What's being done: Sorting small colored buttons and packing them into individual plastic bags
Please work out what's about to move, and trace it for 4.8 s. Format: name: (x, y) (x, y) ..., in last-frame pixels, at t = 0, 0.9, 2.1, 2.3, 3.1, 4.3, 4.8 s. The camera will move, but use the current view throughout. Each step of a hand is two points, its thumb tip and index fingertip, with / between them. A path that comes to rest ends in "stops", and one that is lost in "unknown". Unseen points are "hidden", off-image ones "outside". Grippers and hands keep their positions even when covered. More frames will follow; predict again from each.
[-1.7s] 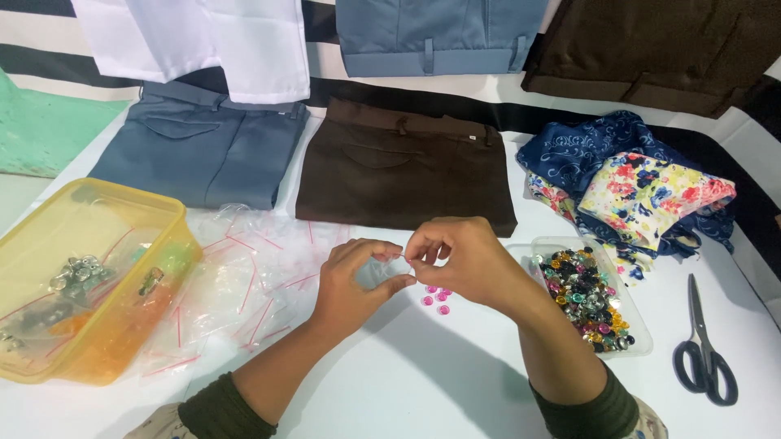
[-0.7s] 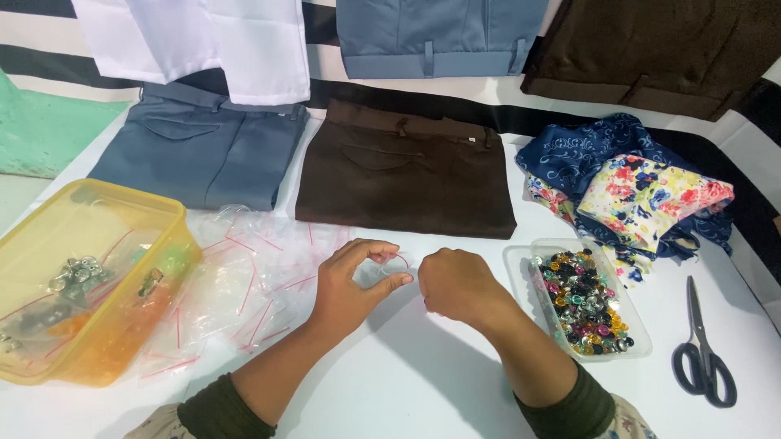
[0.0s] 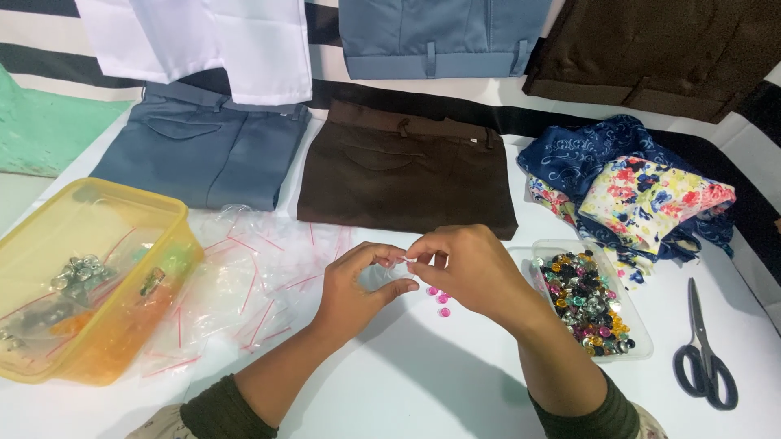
left hand: (414, 284)/(403, 257) (412, 282)/(401, 255) (412, 284)/(401, 257) (413, 283)/(400, 255) (413, 284)/(401, 256) (414, 286)/(390, 232) (413, 288)/(392, 234)
right hand: (419, 267)/(410, 260) (447, 294)/(447, 293) (433, 286)/(430, 288) (427, 260)/(429, 254) (437, 272)/(436, 272) (443, 260)/(443, 263) (450, 283)/(445, 281)

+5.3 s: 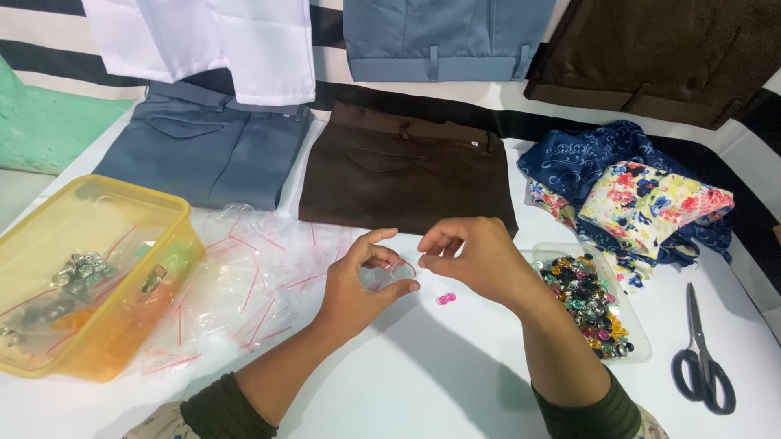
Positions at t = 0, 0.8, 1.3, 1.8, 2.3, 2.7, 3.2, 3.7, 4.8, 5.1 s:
small clear zip bag: (389, 277) (389, 277) (391, 277) (394, 283) (399, 278) (402, 274) (396, 286) (408, 262) (182, 309) (54, 237)
pink button: (442, 300) (425, 280) (413, 266) hidden hidden hidden hidden hidden hidden hidden
left hand: (417, 286)/(395, 234) (415, 288)/(395, 236) (418, 288)/(397, 234) (412, 282)/(395, 236) (407, 273)/(396, 229) (410, 275)/(398, 227) (399, 265)/(397, 228) (413, 276)/(422, 269) (154, 284)/(154, 260) outside
right hand: (426, 263)/(423, 254) (445, 305)/(440, 300) (413, 272)/(417, 261) (453, 288)/(451, 285) (445, 255)/(443, 247) (415, 257)/(411, 247) (419, 273)/(408, 273) (419, 247)/(413, 244) (198, 294)/(203, 296) (89, 231)/(92, 196)

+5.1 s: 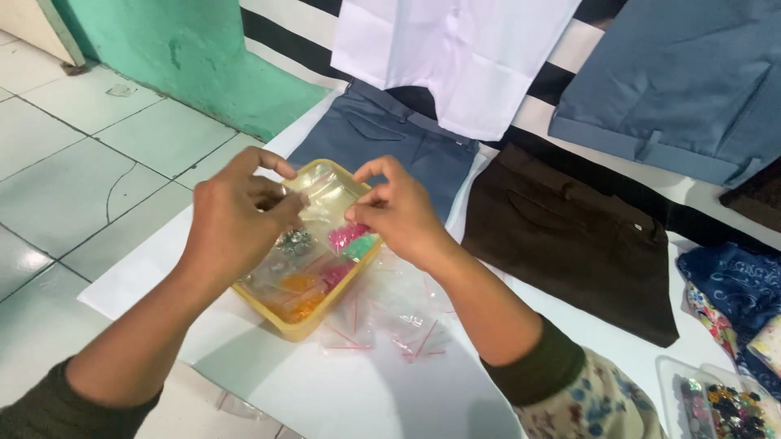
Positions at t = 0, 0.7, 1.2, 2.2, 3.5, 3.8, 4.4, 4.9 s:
small clear zip bag: (330, 213) (314, 265) hidden hidden hidden hidden hidden hidden
left hand: (302, 200)/(289, 184) (293, 263)/(294, 250) (377, 217)/(376, 203) (729, 431)/(744, 423) (739, 434)/(745, 434) outside outside outside/(776, 431)
right hand: (348, 215)/(356, 186) (341, 275)/(345, 252) (440, 292)/(451, 305) outside outside outside outside outside/(780, 438)

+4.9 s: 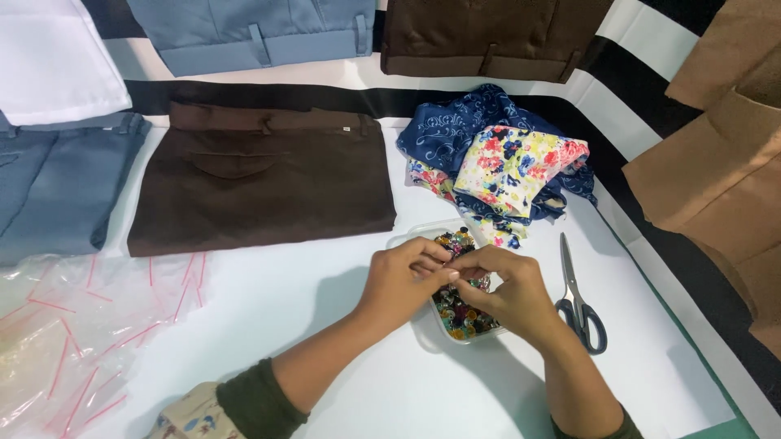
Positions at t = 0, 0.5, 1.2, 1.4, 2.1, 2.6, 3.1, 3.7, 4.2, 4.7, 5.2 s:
left hand: (453, 273)/(450, 260) (367, 302)/(370, 289) (290, 300)/(296, 296) (290, 300)/(298, 295) (331, 308)/(341, 299) (457, 270)/(462, 260) (460, 267)/(465, 261) (468, 278)/(471, 272) (470, 278)/(467, 276) (417, 262)/(412, 255) (286, 311)/(283, 309)
right hand: (454, 282)/(447, 267) (374, 299)/(364, 294) (310, 296)/(300, 292) (310, 298)/(300, 294) (470, 254)/(460, 247) (485, 263)/(483, 253) (483, 267)/(479, 254) (479, 268)/(475, 257) (478, 269)/(481, 261) (481, 267)/(486, 256) (326, 302)/(325, 305)

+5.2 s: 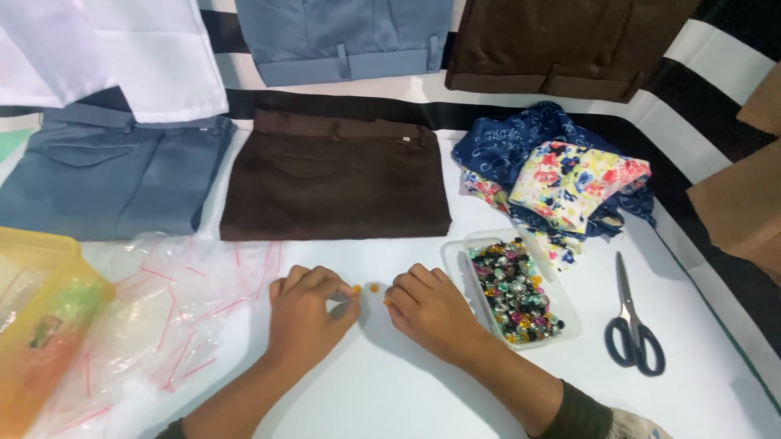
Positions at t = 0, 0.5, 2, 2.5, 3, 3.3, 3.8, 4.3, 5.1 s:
left hand: (353, 302)/(350, 300) (352, 293)/(348, 294) (485, 252)/(488, 256) (494, 246)/(501, 237) (412, 257)/(421, 255) (359, 296)/(363, 285) (359, 313)/(360, 300) (366, 305)/(363, 293) (492, 288)/(499, 285)
right hand: (391, 296)/(392, 299) (385, 289)/(384, 292) (510, 252)/(505, 246) (506, 252)/(508, 242) (476, 238)/(478, 244) (394, 305)/(390, 299) (381, 308)/(376, 299) (391, 304)/(382, 294) (553, 278)/(544, 269)

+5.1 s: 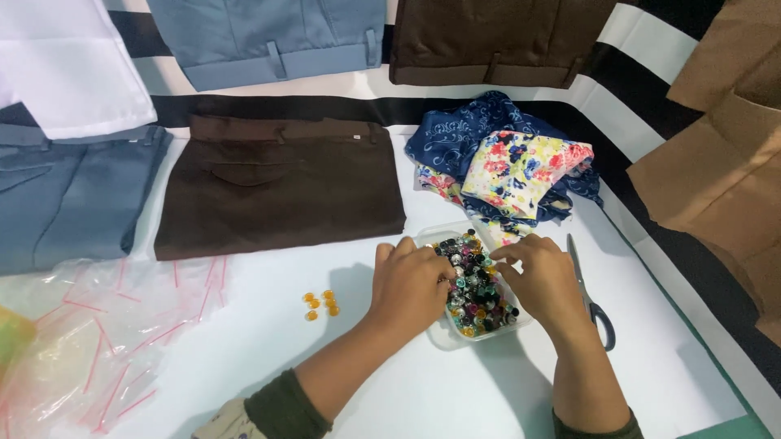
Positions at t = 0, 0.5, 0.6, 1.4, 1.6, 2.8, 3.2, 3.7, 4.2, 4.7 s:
small clear zip bag: hidden hidden hidden hidden hidden hidden (85, 365) (105, 318) (239, 276) (243, 299)
left hand: (442, 284)/(449, 280) (445, 288)/(449, 287) (449, 285)/(451, 281) (314, 338)/(313, 330) (314, 335)/(316, 326) (41, 341)/(61, 288) (61, 412)/(81, 335) (106, 319)/(100, 299) (239, 282)/(243, 280) (252, 299)/(240, 305)
right hand: (502, 267)/(494, 258) (499, 275)/(493, 268) (498, 276)/(493, 268) (333, 331)/(333, 328) (336, 329)/(334, 323) (109, 369)/(94, 357) (94, 365)/(99, 366) (109, 305)/(78, 271) (246, 263)/(222, 247) (245, 296)/(233, 296)

